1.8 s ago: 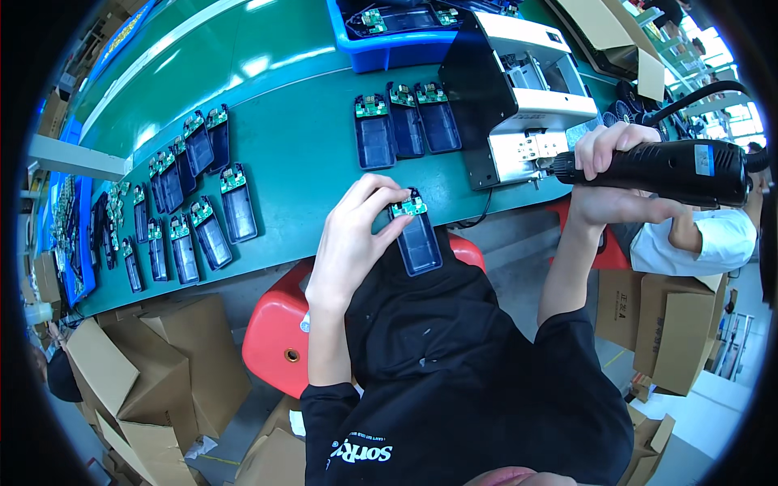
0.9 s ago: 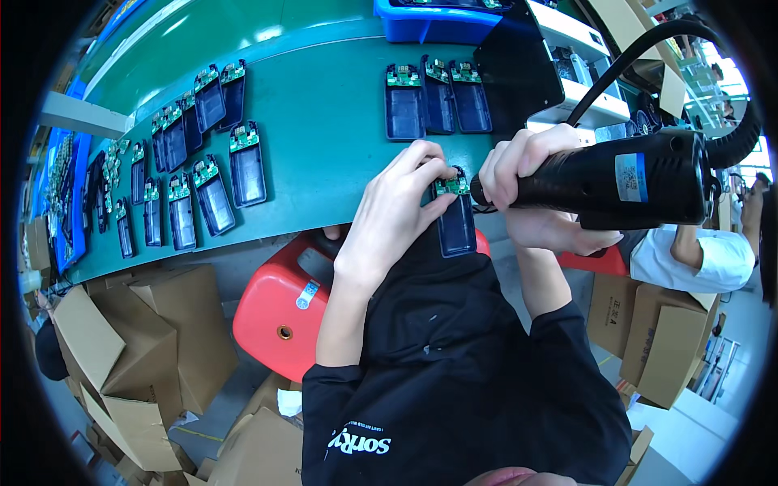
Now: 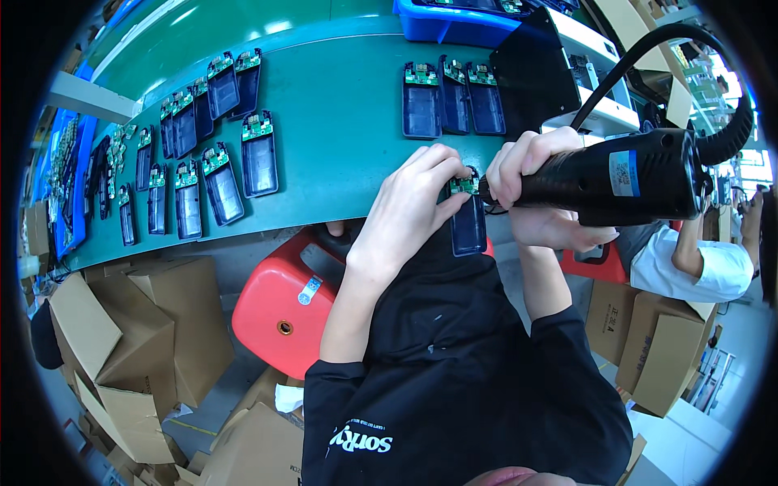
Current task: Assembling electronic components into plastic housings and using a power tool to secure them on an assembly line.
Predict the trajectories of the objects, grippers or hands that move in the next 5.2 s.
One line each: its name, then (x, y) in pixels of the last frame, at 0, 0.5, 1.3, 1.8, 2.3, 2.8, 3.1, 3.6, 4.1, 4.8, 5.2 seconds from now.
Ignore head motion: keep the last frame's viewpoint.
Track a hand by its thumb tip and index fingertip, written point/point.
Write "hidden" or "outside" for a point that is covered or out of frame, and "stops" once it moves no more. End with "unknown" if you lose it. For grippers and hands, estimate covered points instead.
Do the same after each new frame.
black electric screwdriver: (598, 177) (595, 183) (623, 211) (631, 214) (695, 230) (691, 186) (685, 186) (639, 199) (598, 171) (591, 171) (587, 170)
dark blue housing with circuit board: (467, 214) (466, 215) (389, 104) (414, 88) stops
dark blue housing with circuit board: (259, 156) (259, 156) (259, 156) (259, 156) (292, 162) (332, 180) (371, 189) (455, 206) stops
left hand: (461, 197)/(460, 174) (462, 199)/(460, 176) (382, 88)/(377, 69) (271, 111)/(275, 86) (279, 145)/(276, 120) (317, 163)/(313, 138) (358, 173)/(356, 145) (446, 191)/(448, 166) stops
right hand: (630, 259)/(531, 160) (622, 271)/(531, 166) (652, 264)/(585, 200) (654, 257)/(595, 198) (719, 284)/(683, 209) (709, 256)/(666, 155) (706, 254)/(661, 159) (668, 280)/(589, 176) (633, 260)/(526, 156) (626, 240)/(520, 150) (623, 253)/(517, 152)

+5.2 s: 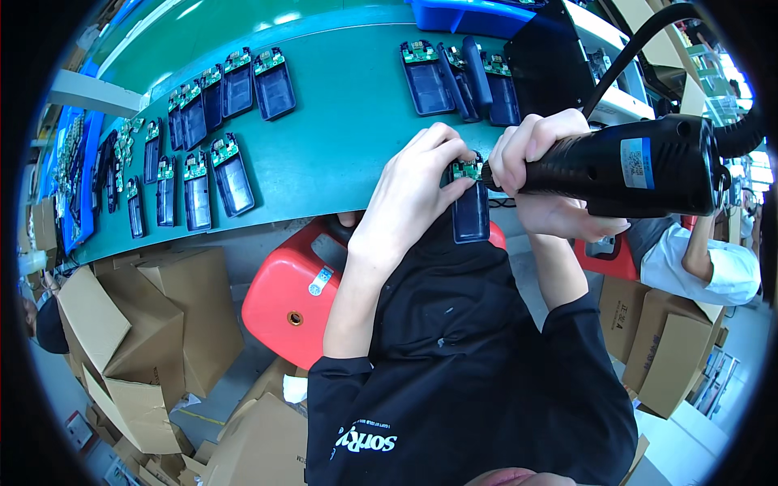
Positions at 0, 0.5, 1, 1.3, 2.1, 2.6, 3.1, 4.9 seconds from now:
black electric screwdriver: (605, 166) (600, 161) (591, 142) (637, 210) (661, 227) (714, 199) (700, 191) (621, 176)
dark blue housing with circuit board: (468, 199) (466, 197) (464, 207) (361, 120) (385, 82) stops
dark blue housing with circuit board: (275, 84) (275, 84) (275, 84) (275, 84) (282, 89) (362, 174) (404, 192) (488, 204)
right hand: (639, 253)/(535, 145) (631, 246)/(525, 149) (630, 212)/(527, 140) (659, 258)/(595, 191) (679, 277)/(629, 203) (728, 267)/(689, 165) (715, 258)/(673, 160) (650, 273)/(558, 159)

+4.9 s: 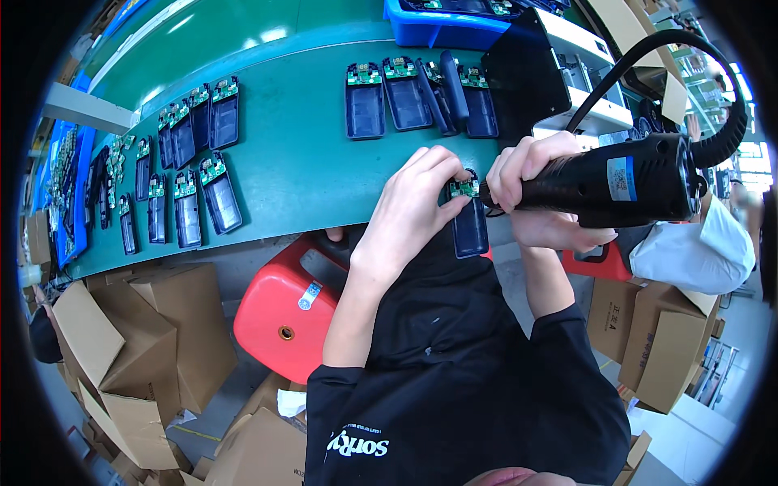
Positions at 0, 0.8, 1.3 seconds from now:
black electric screwdriver: (596, 181) (579, 168) (634, 227)
dark blue housing with circuit board: (468, 215) (467, 221) (342, 181)
left hand: (458, 202)/(457, 179) (458, 200)/(458, 177) (338, 161)/(330, 140)
right hand: (629, 274)/(532, 169) (610, 231)/(511, 158) (657, 276)/(597, 208)

